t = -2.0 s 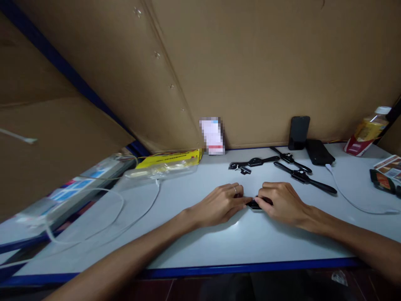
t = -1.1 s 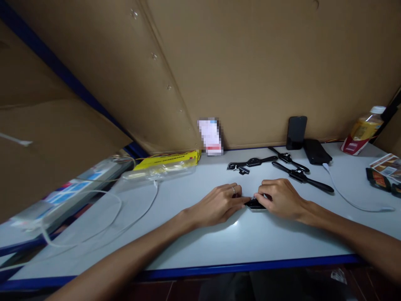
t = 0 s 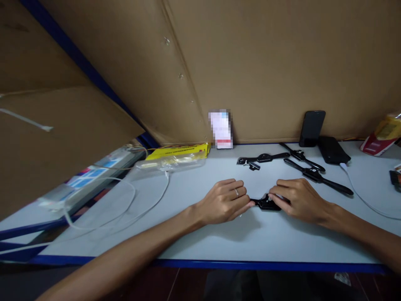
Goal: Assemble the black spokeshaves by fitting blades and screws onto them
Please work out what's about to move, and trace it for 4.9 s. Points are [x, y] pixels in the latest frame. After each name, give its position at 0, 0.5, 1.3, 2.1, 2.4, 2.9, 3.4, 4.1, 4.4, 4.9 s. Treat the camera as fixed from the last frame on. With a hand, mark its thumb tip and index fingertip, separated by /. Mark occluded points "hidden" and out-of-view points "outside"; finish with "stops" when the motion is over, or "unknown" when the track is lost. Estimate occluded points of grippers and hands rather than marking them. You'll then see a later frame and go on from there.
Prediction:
left hand: [253, 201]/[242, 205] [252, 201]/[243, 206] [245, 192]/[247, 201] [257, 209]/[263, 192] [257, 211]/[263, 195] [255, 209]/[259, 199] stops
right hand: [272, 194]/[270, 200] [271, 197]/[273, 206] [274, 181]/[276, 190] [286, 198]/[275, 197] [287, 202]/[273, 201] [287, 202]/[280, 202] [287, 203]/[277, 200] [293, 202]/[271, 202] [293, 204]/[272, 201] [292, 203]/[268, 199]

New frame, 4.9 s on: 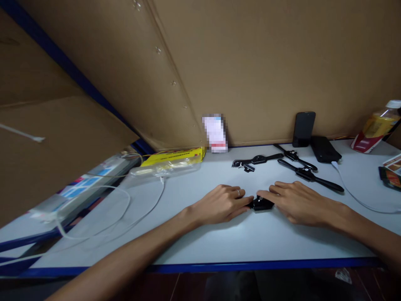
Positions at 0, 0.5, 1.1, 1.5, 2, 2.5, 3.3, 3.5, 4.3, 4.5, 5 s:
black spokeshave: [262, 204] [262, 203] [262, 204] [263, 206] [265, 209] [265, 212] [265, 213] [265, 213] [259, 206] [259, 203] [292, 176]
left hand: [249, 208]/[252, 200] [249, 208]/[251, 201] [249, 208]/[252, 199] [249, 207]/[253, 200] [250, 209]/[257, 202] [250, 210]/[257, 203] [251, 210]/[259, 203] [251, 211]/[258, 204] [250, 208]/[254, 203] [249, 204]/[256, 197] [244, 189]/[250, 172]
right hand: [286, 202]/[263, 200] [286, 201]/[265, 198] [287, 202]/[259, 196] [278, 205]/[258, 201] [268, 203]/[267, 206] [267, 205]/[269, 208] [265, 206]/[270, 210] [265, 206]/[270, 209] [262, 210]/[263, 203] [265, 207]/[265, 199] [279, 179]/[280, 174]

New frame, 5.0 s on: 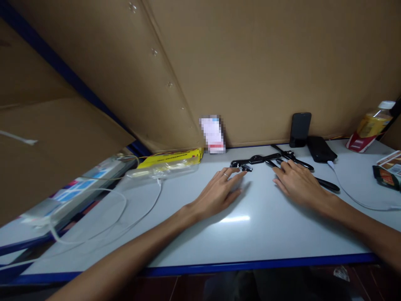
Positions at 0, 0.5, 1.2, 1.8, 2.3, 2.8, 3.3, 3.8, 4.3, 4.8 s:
black spokeshave: [289, 176] [293, 178] [309, 180] stops
black spokeshave: [256, 159] [256, 159] [246, 177] [248, 183] [251, 180] [251, 177] [245, 174] stops
flat steel blade: [234, 163] [234, 163] [234, 163] [229, 169] hidden hidden hidden hidden hidden hidden
small black cap plate: [247, 168] [247, 168] [232, 188] [233, 192] stops
left hand: [241, 189]/[247, 173] [241, 179]/[246, 166] [225, 190]/[225, 190] [229, 167]/[232, 172] [229, 165]/[226, 168] [227, 160]/[224, 169] [215, 148]/[214, 166] [245, 155]/[240, 160] [260, 187]/[253, 182] [281, 180]/[277, 173]
right hand: [276, 179]/[277, 175] [264, 189]/[263, 183] [262, 186]/[257, 172] [260, 189]/[257, 187] [263, 182]/[263, 181] [265, 176]/[262, 177] [256, 173]/[254, 172] [252, 159]/[257, 164] [264, 156]/[264, 159] [285, 140]/[283, 144]

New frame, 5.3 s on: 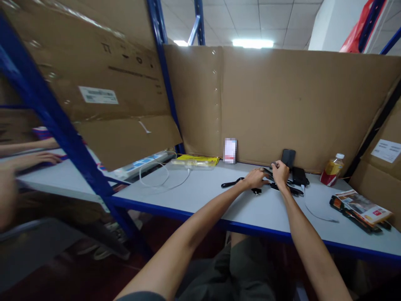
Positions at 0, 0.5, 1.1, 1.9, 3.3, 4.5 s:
flat steel blade: hidden [254, 175] [240, 180] [241, 177] [239, 182] [240, 182]
left hand: [267, 181]/[267, 179] [240, 184]/[239, 179] [233, 186]/[237, 182] stops
right hand: [273, 165]/[273, 166] [256, 172]/[255, 175] [244, 177]/[241, 177] [244, 176]/[240, 175] [242, 181]/[241, 182] [257, 189]/[259, 189]

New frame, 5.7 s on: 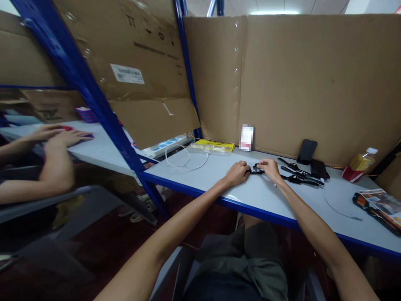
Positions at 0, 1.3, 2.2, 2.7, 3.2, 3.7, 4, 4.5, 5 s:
small black cap plate: [256, 167] [256, 170] [259, 176] [259, 176] hidden hidden hidden hidden hidden
small silver screw: [275, 185] [268, 173] [269, 167] [259, 174] hidden hidden hidden hidden hidden
right hand: [258, 166]/[258, 165] [269, 173]/[269, 175] [269, 167]/[269, 168] [260, 174]/[260, 175] [260, 173]/[259, 174] [259, 173]/[260, 174] stops

